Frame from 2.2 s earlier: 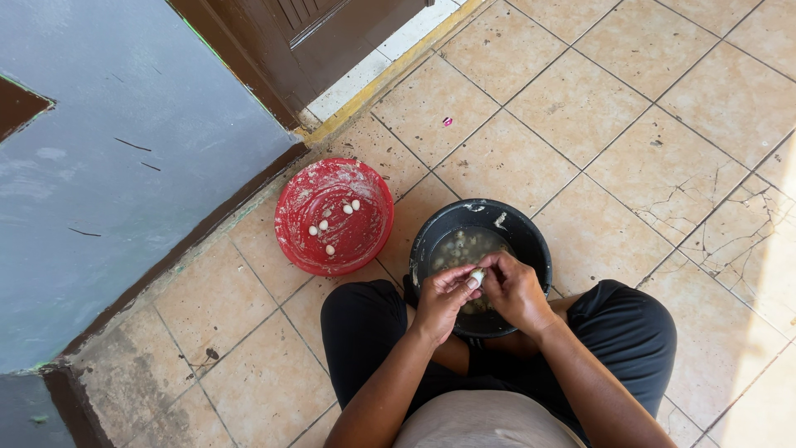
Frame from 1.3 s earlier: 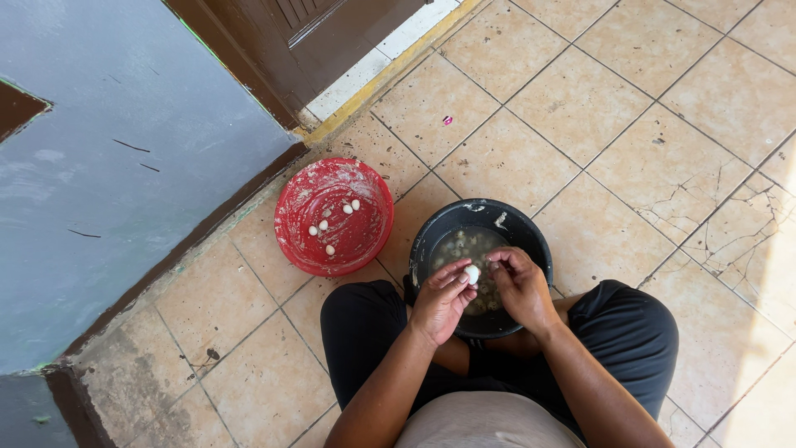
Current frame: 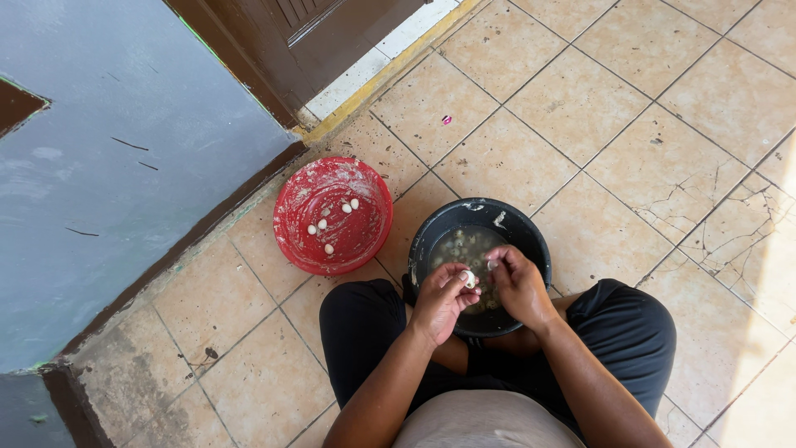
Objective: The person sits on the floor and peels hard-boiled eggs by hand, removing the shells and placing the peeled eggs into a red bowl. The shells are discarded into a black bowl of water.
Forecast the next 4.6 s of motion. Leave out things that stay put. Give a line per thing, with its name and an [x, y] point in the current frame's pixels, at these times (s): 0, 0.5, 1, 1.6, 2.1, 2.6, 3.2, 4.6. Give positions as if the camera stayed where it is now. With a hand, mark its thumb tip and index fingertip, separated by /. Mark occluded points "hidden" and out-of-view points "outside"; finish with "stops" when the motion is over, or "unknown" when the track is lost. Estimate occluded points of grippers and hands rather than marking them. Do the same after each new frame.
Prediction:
small white quail egg: [469, 279] [462, 275] [466, 274] [464, 274] [463, 275] [455, 273] [458, 276] [357, 238]
left hand: [466, 274]/[470, 270] [462, 273]/[459, 271] [464, 275]/[470, 262] [466, 277]/[465, 265] [467, 278]/[464, 266] [472, 282]/[469, 261] [472, 282]/[469, 260] [363, 241]/[363, 239]
right hand: [492, 262]/[486, 258] [473, 277]/[468, 269] [489, 261]/[489, 257] [477, 274]/[473, 264] [480, 273]/[474, 265] [479, 275]/[476, 270] [474, 274]/[471, 267] [490, 290]/[482, 282]

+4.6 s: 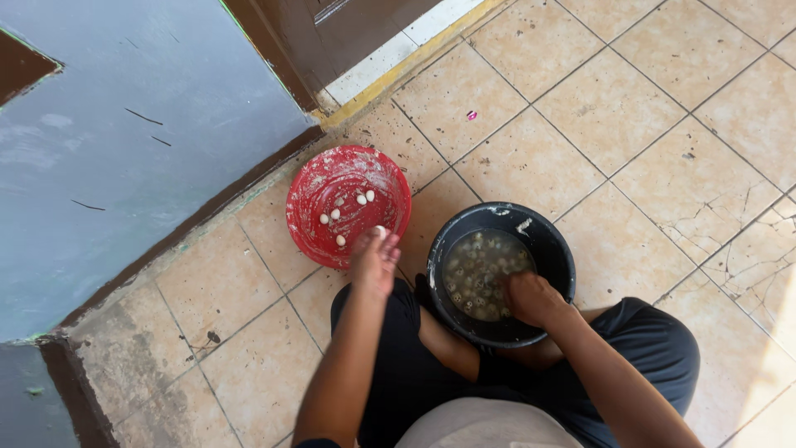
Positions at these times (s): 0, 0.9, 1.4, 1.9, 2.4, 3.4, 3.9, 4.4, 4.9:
small white quail egg: [379, 233] [367, 244] stops
small quail egg: hidden hidden [503, 252] [503, 267] [506, 266] [496, 272] [500, 273] [500, 273] [500, 284]
left hand: [378, 232]/[378, 230] [447, 279]/[447, 266] [497, 262]/[505, 245] [501, 265]/[504, 257] [504, 279]/[506, 258] [498, 280]/[494, 263] [495, 279]/[498, 261] [499, 279]/[504, 263] [500, 285]/[502, 269]
right hand: [505, 292]/[497, 282] [486, 291]/[472, 276] [505, 255]/[499, 249] [511, 265]/[497, 266] [515, 259]/[502, 272] [506, 278]/[506, 267] [512, 278]/[513, 270] [520, 270]/[520, 263] [509, 284]/[509, 272]

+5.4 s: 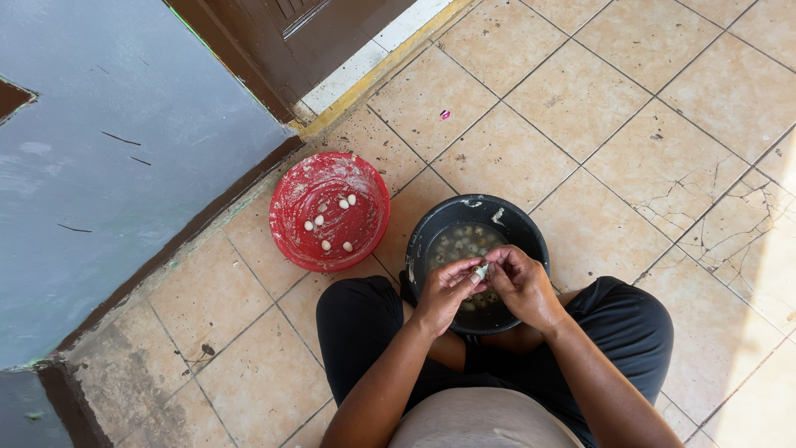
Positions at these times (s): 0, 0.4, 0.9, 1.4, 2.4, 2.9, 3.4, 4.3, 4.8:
small quail egg: [480, 271] [471, 263] [477, 265] [480, 263] [469, 259] [473, 271] [476, 273] [467, 265] [469, 268]
left hand: [478, 276]/[484, 262] [465, 267]/[467, 256] [477, 275]/[472, 260] [476, 270]/[476, 256] [460, 262]/[466, 254] [470, 269]/[478, 257] [474, 269]/[477, 264] [477, 273]/[475, 252] [474, 275]/[469, 252]
right hand: [492, 270]/[487, 260] [492, 266]/[491, 255] [483, 266]/[482, 257] [496, 253]/[492, 249] [494, 256]/[492, 249] [478, 268]/[473, 263] [485, 269]/[479, 261] [500, 252]/[493, 251] [478, 264]/[470, 262]

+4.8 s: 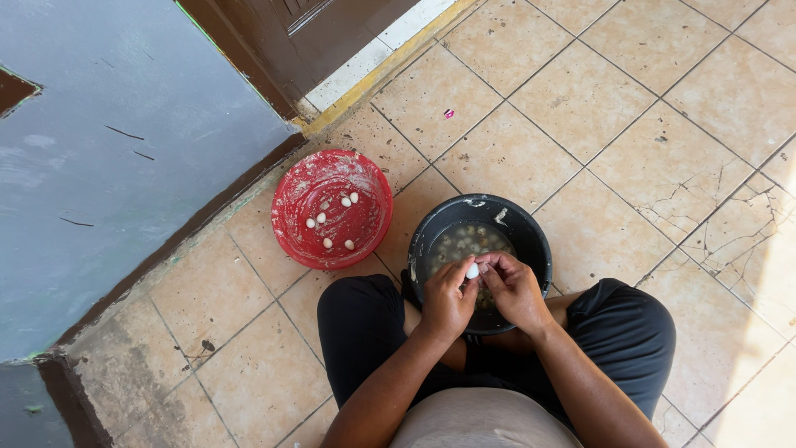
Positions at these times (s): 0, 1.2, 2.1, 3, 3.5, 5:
left hand: [478, 277]/[474, 254] [478, 282]/[475, 269] [479, 279]/[479, 266] [469, 277]/[477, 270] [469, 274]/[470, 265] [468, 270]/[479, 263]
right hand: [482, 266]/[475, 264] [481, 271]/[477, 264] [484, 275]/[480, 259] [498, 268]/[494, 263] [478, 281]/[474, 268] [510, 256]/[501, 252]

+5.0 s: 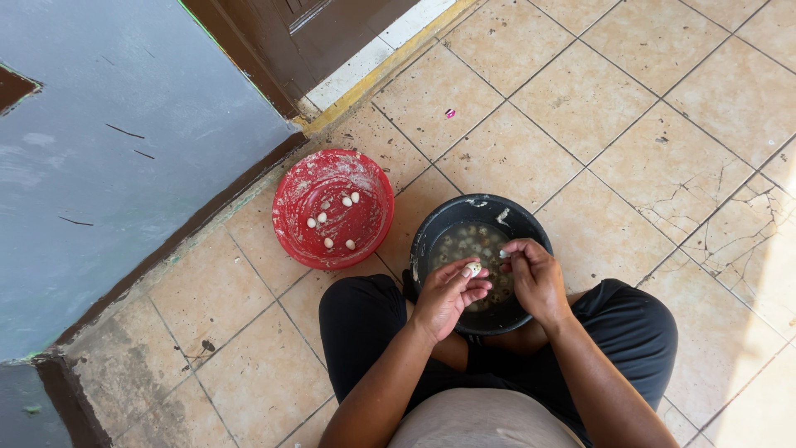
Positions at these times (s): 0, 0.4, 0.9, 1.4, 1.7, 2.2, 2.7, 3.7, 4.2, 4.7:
small quail egg: [473, 269] [471, 273] [436, 258] [357, 243] [317, 235] stops
left hand: [469, 269]/[479, 261] [470, 271]/[479, 265] [435, 259]/[440, 250] [383, 231]/[385, 224] [442, 271]/[451, 270] [449, 272]/[456, 270] [434, 271]/[430, 263] [425, 262]/[419, 255] [421, 266]/[415, 255] [423, 272]/[413, 252]
right hand: [511, 255]/[501, 251] [482, 275]/[476, 264] [501, 260]/[493, 251] [481, 243]/[481, 232] [490, 267]/[489, 262] [448, 316]/[454, 319] [448, 288]/[450, 291] [440, 281]/[437, 279] [449, 253]/[452, 242] [436, 222]/[435, 199]

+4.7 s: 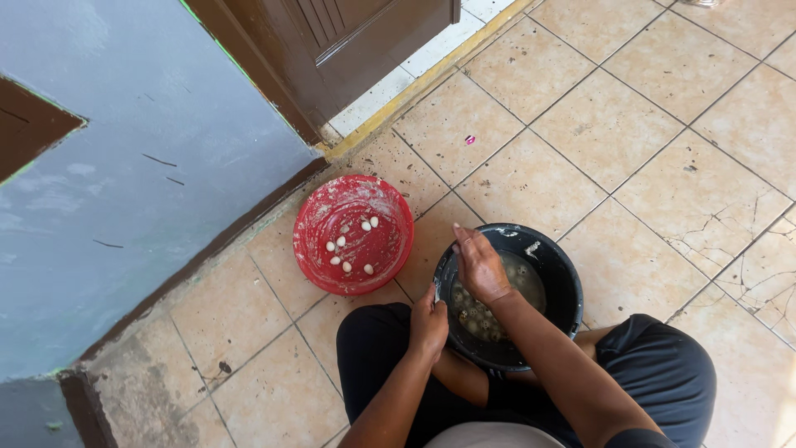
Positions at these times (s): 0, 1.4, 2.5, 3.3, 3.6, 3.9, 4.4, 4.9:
left hand: [442, 297]/[431, 275] [488, 309]/[492, 291] [503, 294]/[508, 284] [508, 301]/[507, 279] [511, 304]/[512, 285] [493, 293]/[496, 275] [505, 306]/[506, 286] [495, 295]/[498, 278]
right hand: [457, 247]/[456, 225] [457, 241]/[446, 223] [517, 297]/[512, 286] [518, 297]/[518, 286] [518, 296]/[522, 286] [542, 290]/[529, 278] [516, 298]/[514, 286] [529, 292]/[521, 282]

